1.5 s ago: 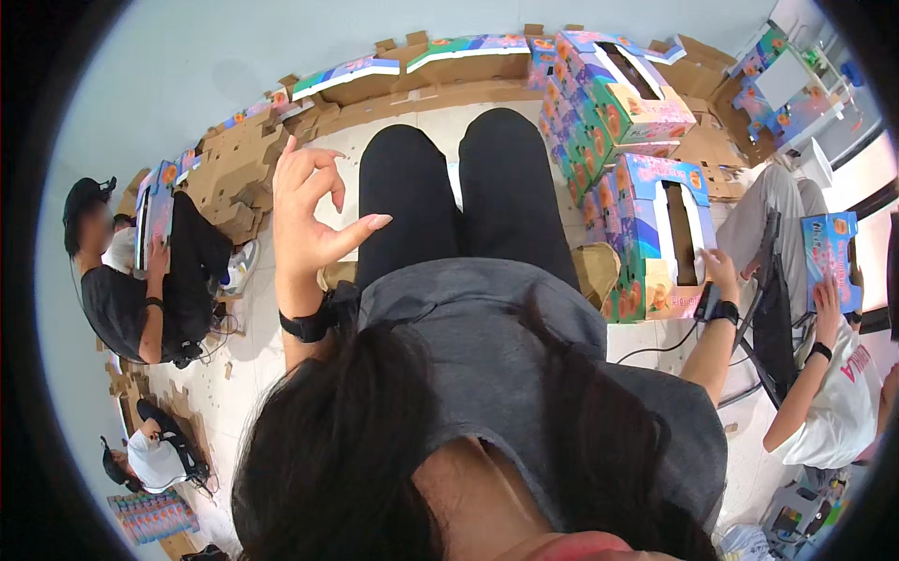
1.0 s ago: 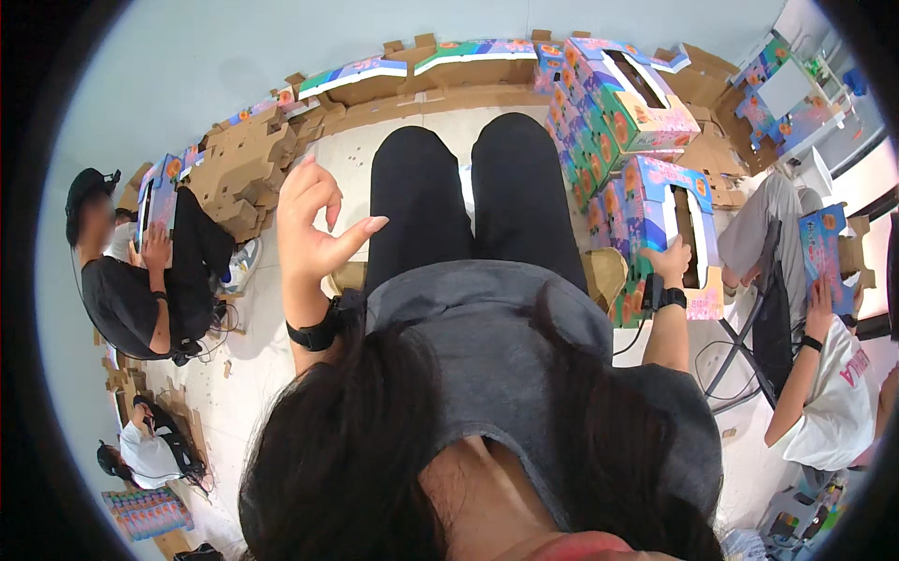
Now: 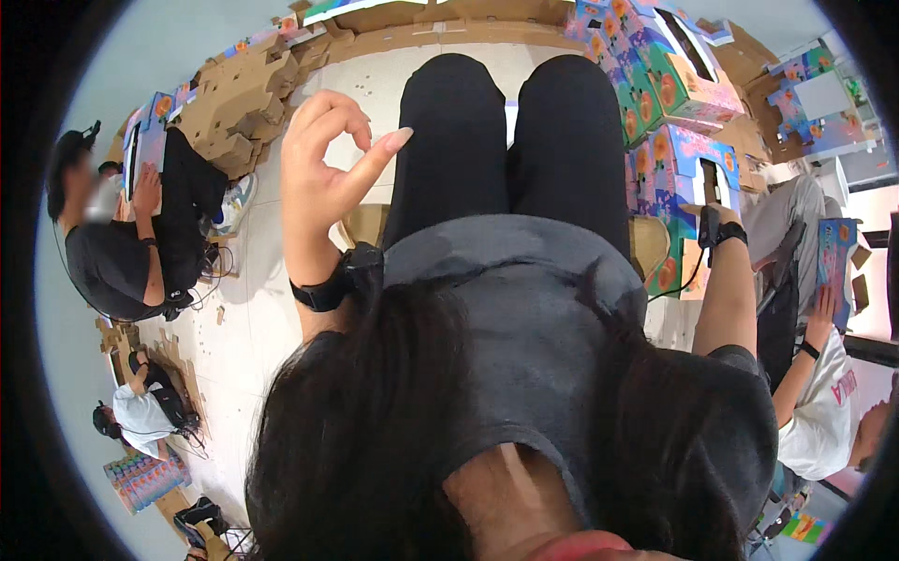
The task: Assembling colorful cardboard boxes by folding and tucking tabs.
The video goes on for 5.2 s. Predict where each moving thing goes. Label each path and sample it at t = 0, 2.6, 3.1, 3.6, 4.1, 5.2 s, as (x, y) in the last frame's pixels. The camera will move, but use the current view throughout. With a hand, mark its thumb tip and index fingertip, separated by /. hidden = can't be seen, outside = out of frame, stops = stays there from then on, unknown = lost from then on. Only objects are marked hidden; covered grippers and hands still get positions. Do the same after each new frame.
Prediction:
colorful peach-print cardboard box: (700, 203) (703, 150) stops
colorful peach-print cardboard box: (677, 59) (343, 181) (428, 141) stops
colorful peach-print cardboard box: (639, 91) (655, 41) (445, 76) (387, 133) (324, 204) (336, 192)
colorful peach-print cardboard box: (625, 108) (625, 108) (625, 108) (625, 108) (625, 108) (658, 65)
left hand: (400, 135)/(360, 144) (346, 203)/(338, 197) (430, 149)/(423, 92) (389, 196)/(381, 150) (349, 248)/(317, 212) (370, 235)/(338, 197)
right hand: (696, 208)/(705, 216) (665, 94)/(697, 73) (530, 98)/(498, 58) (555, 114)/(544, 77) (647, 119)/(650, 98) (672, 126)/(677, 107)

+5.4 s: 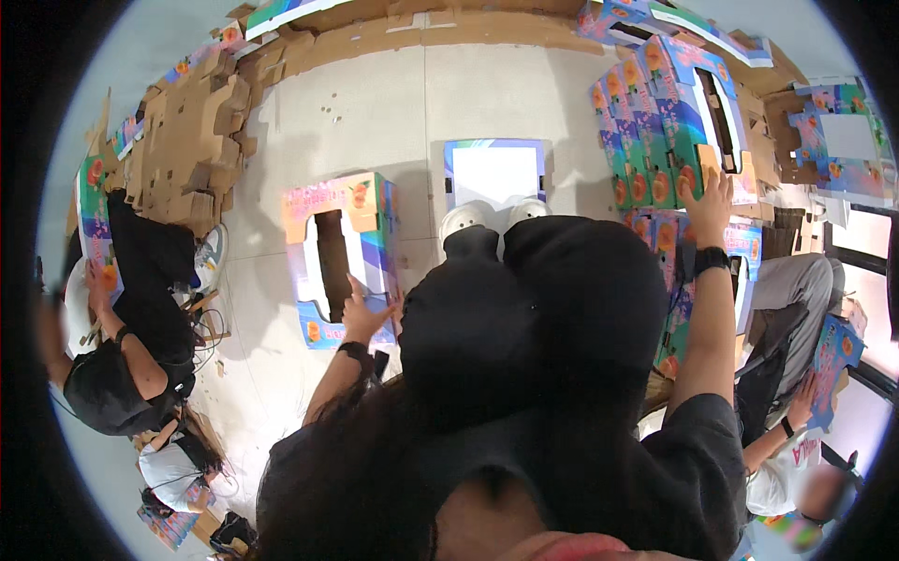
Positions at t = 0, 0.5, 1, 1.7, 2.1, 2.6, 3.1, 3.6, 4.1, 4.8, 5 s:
colorful peach-print cardboard box: (337, 259) (356, 262) (400, 233) (400, 233) (400, 233) (400, 233) (400, 233) (400, 233) hidden hidden hidden
colorful peach-print cardboard box: (705, 121) (706, 115) (553, 60) (381, 161) (302, 235) (327, 254) (336, 257) (320, 258) stops
colorful peach-print cardboard box: (655, 137) (655, 137) (655, 137) (655, 137) (655, 137) (683, 131) (687, 115) (707, 72) (674, 293) (561, 299) (596, 306)
left hand: (390, 309)/(345, 274) (371, 305)/(348, 283) (336, 235)/(303, 207) (401, 261)/(391, 211) (364, 286)/(305, 247) (380, 301)/(327, 266) (371, 313)/(322, 282) (302, 282)/(238, 265) (390, 440)/(236, 508) outside unknown
right hand: (689, 182)/(712, 167) (686, 160)/(719, 152) (621, 152)/(619, 84) (490, 149)/(442, 150) (637, 158)/(656, 126) (658, 184)/(691, 165) (676, 161)/(703, 139) (738, 162)/(736, 101) (676, 347)/(708, 360) (663, 319)/(651, 337) (666, 332)/(646, 347)

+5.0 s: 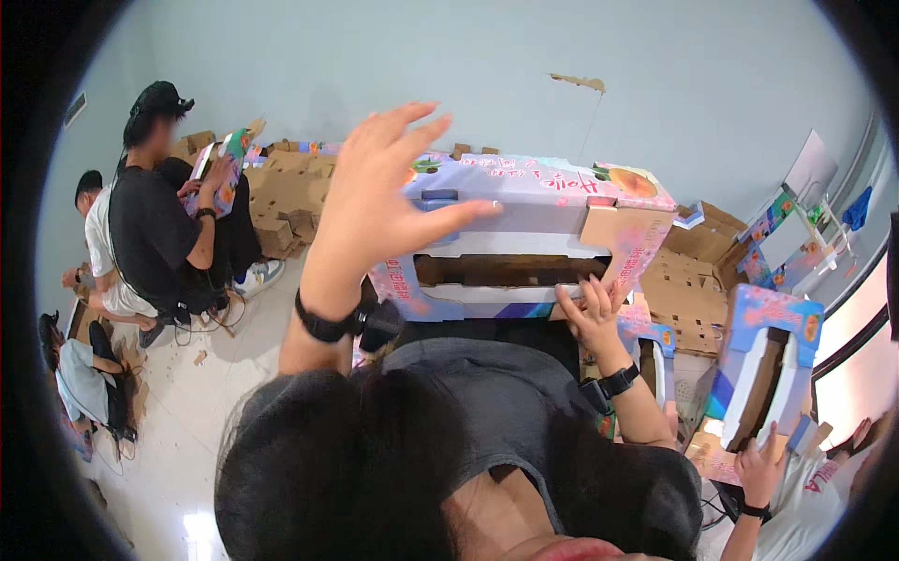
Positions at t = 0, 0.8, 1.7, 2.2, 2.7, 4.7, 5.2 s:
colorful peach-print cardboard box: (520, 245) (497, 233) (510, 233) (508, 244) (462, 200) (539, 185) (542, 188)
left hand: (470, 217)/(427, 98) (474, 255)/(423, 187) (482, 253)/(480, 160) (493, 225)/(476, 142) (374, 184)/(369, 155) (471, 270)/(451, 210) (461, 279)/(448, 225)
right hand: (578, 308)/(557, 290) (543, 218)/(573, 170) (560, 262)/(580, 170) (547, 229)/(577, 164) (653, 242)/(683, 229) (597, 278)/(615, 226) (581, 280)/(586, 245)

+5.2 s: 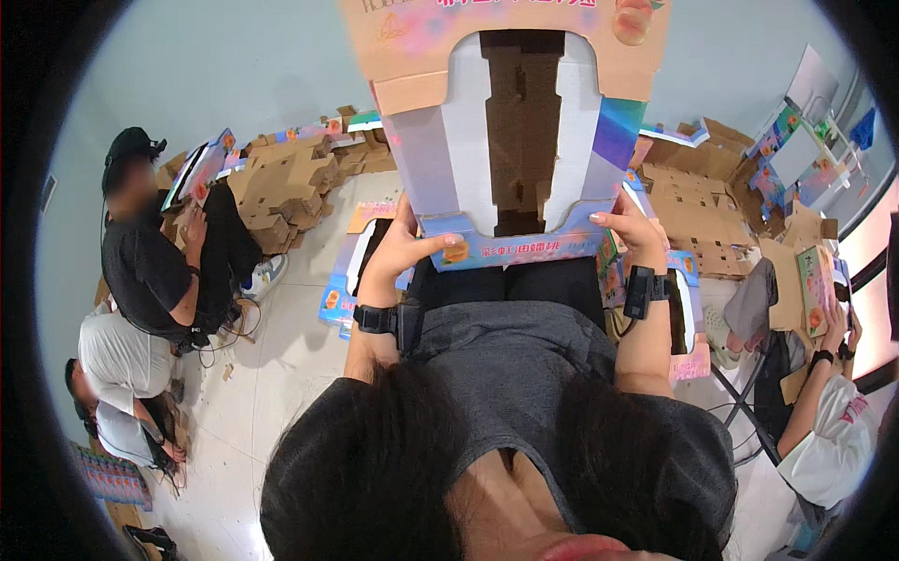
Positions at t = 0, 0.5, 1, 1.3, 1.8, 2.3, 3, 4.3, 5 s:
colorful peach-print cardboard box: (517, 126) (467, 113) (523, 111) (540, 113) (668, 132) (708, 155) (587, 109) (617, 142) (713, 262)
left hand: (456, 240)/(432, 184) (464, 213)/(442, 182) (499, 231)/(434, 182) (511, 236)/(443, 173) (421, 235)/(425, 229) (384, 214)/(389, 199) (486, 160)/outside (538, 201)/(441, 144) (357, 214)/(313, 185)
right hand: (589, 218)/(589, 178) (585, 169)/(609, 140) (462, 225)/(538, 133) (483, 214)/(569, 122) (641, 193)/(667, 139) (690, 230)/(720, 182) (652, 146)/(609, 124) (509, 217)/(562, 115) (677, 280)/(714, 268)

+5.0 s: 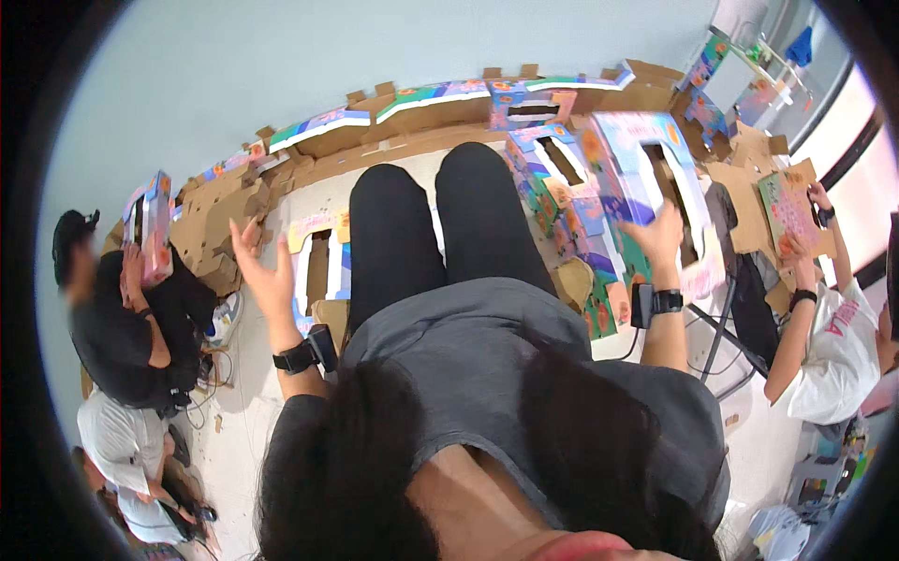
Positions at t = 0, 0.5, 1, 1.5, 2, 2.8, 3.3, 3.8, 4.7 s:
colorful peach-print cardboard box: (653, 199) (636, 248) (630, 243) (628, 256) stops
colorful peach-print cardboard box: (148, 227) (148, 227) (148, 227) (296, 261) (296, 238) (368, 136) (402, 152) (407, 149) (414, 177)
left hand: (283, 237)/(235, 220) (253, 282)/(231, 271) (271, 300)/(261, 296) (318, 327)/(281, 289) (318, 286)/(282, 266) (363, 233)/(316, 181) (401, 240)/(358, 173) (406, 182)/(389, 157) (417, 256)/(402, 239)
right hand: (623, 223)/(660, 203) (606, 262)/(646, 240) (606, 245)/(623, 247) (572, 240)/(584, 237) (566, 250)/(576, 243) (566, 168)/(563, 155) (462, 172)/(463, 154) (455, 176)/(462, 152) (509, 94)/(508, 68)

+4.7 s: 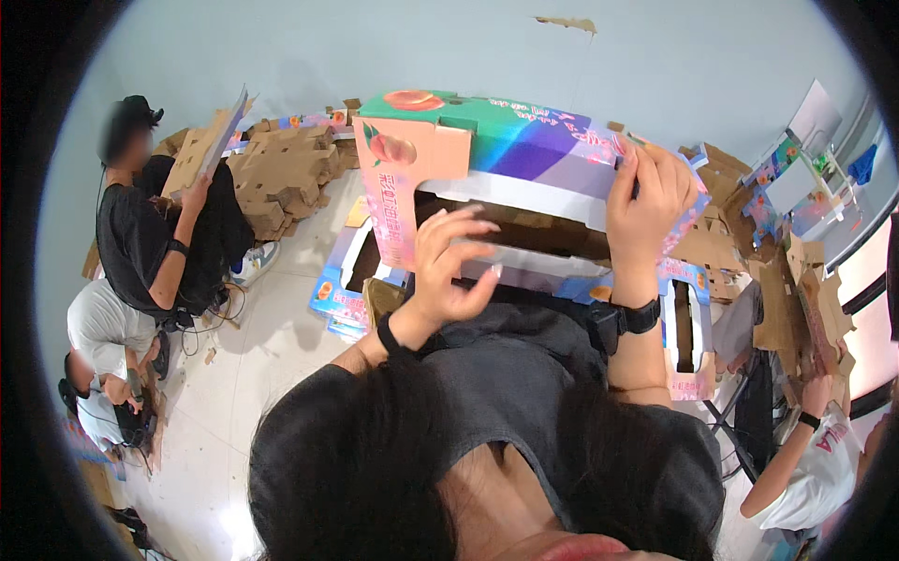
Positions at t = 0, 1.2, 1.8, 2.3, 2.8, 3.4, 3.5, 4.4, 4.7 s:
colorful peach-print cardboard box: (523, 194) (524, 199) (524, 200) (517, 198) (525, 193) (541, 193) (532, 201) (532, 218) (534, 223)
left hand: (497, 265)/(491, 245) (441, 180)/(465, 148) (447, 167)/(468, 147) (475, 200)/(484, 161) (500, 229)/(518, 181) (413, 219)/(360, 111) (416, 244)/(379, 130) (416, 253)/(386, 178) (397, 292)/(378, 221)
right hand: (625, 152)/(631, 129) (642, 186)/(649, 169) (647, 186)/(652, 170) (604, 246)/(659, 185) (629, 235)/(670, 162) (639, 241)/(686, 185) (641, 250)/(688, 200) (648, 252)/(603, 216) (696, 288)/(604, 228)

